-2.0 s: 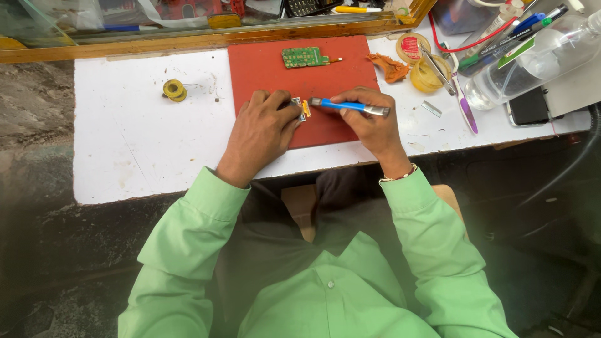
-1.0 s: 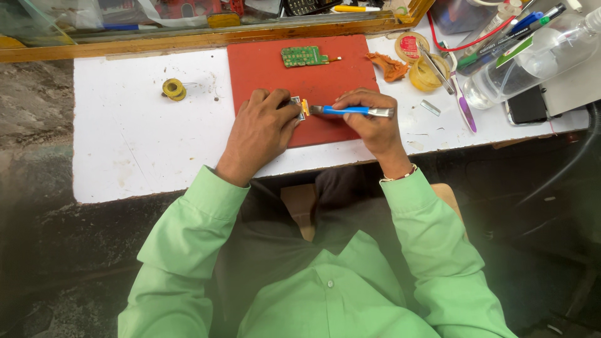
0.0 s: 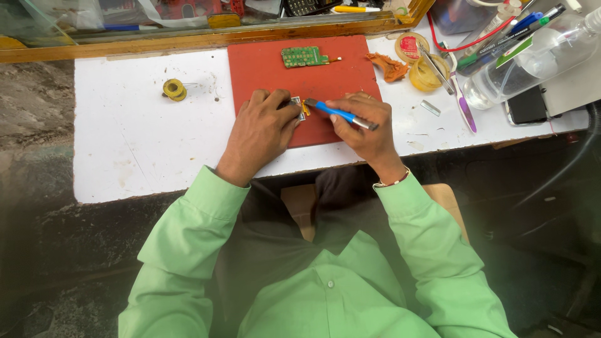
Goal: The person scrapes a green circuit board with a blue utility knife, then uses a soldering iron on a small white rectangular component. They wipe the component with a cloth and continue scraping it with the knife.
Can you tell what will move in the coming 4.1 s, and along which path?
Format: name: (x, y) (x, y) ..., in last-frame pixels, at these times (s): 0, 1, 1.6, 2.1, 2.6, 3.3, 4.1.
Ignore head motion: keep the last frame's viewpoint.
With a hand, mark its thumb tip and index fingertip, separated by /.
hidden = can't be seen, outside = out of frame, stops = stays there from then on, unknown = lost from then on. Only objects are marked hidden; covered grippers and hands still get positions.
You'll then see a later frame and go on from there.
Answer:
blue utility knife: (342, 114) (359, 120) (351, 114) (338, 121) (351, 128) (344, 122) (340, 132)
left hand: (298, 122)/(298, 112) (297, 121)/(298, 109) (292, 116)/(294, 100) (289, 122)/(300, 113) stops
right hand: (334, 116)/(331, 104) (349, 119)/(347, 112) (344, 113)/(342, 103) (331, 122)/(327, 111) (340, 126)/(337, 117) (334, 125)/(332, 113) (333, 133)/(330, 121)

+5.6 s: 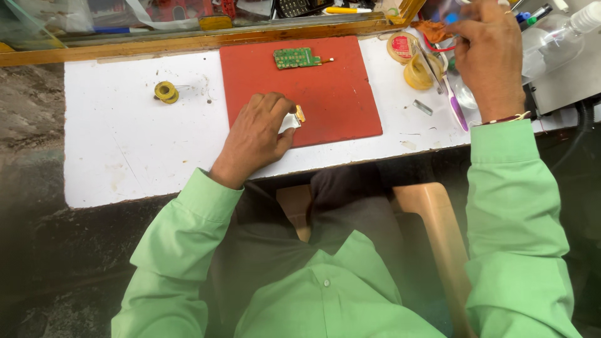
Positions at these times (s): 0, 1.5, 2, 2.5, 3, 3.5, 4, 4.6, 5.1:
blue utility knife: (454, 17) (429, 64) stops
small white-backed LCD screen with orange ribbon: (288, 121) (350, 118) (350, 126) (353, 118) (311, 116) (301, 119) (349, 99) (325, 113) (297, 117)
green circuit board: (297, 59) (297, 59) (297, 58) (307, 104) (297, 110) (301, 104) (292, 109) (288, 101) (288, 101)
left hand: (288, 131)/(291, 110) (292, 113)/(284, 91) (312, 65)/(300, 21) (317, 99)/(319, 86) (311, 93)/(326, 84) (307, 106)/(303, 104) (283, 117)/(286, 96) (296, 109)/(293, 90) (292, 113)/(292, 109)
right hand: (463, 36)/(444, 28) (360, 116)/(364, 111) (362, 119)/(365, 110) (361, 107)/(363, 98) (319, 112)/(329, 86) (318, 124)/(338, 94) (366, 110)/(389, 86) (343, 124)/(360, 95) (401, 97)/(417, 84)

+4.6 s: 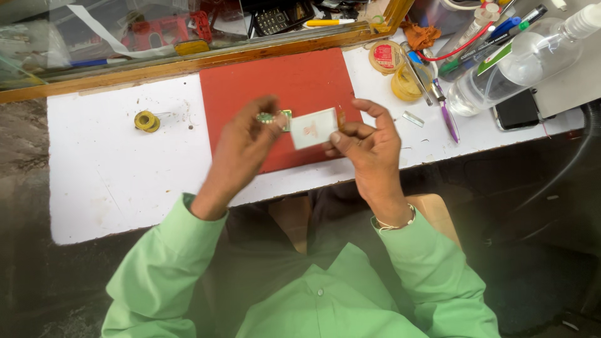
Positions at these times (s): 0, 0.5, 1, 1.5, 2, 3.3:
small white-backed LCD screen with orange ribbon: (315, 128) (286, 134) (286, 133) (296, 136) (298, 141) (301, 144)
left hand: (284, 126)/(280, 106) (280, 131)/(280, 126) (280, 134)/(294, 125) (306, 151)/(301, 112) (306, 159)/(308, 121) (307, 160)/(312, 124)
right hand: (333, 139)/(349, 107) (396, 102)/(412, 88) (396, 110)/(410, 90) (400, 105)/(415, 81) (373, 147)/(347, 114) (344, 161)/(331, 129)

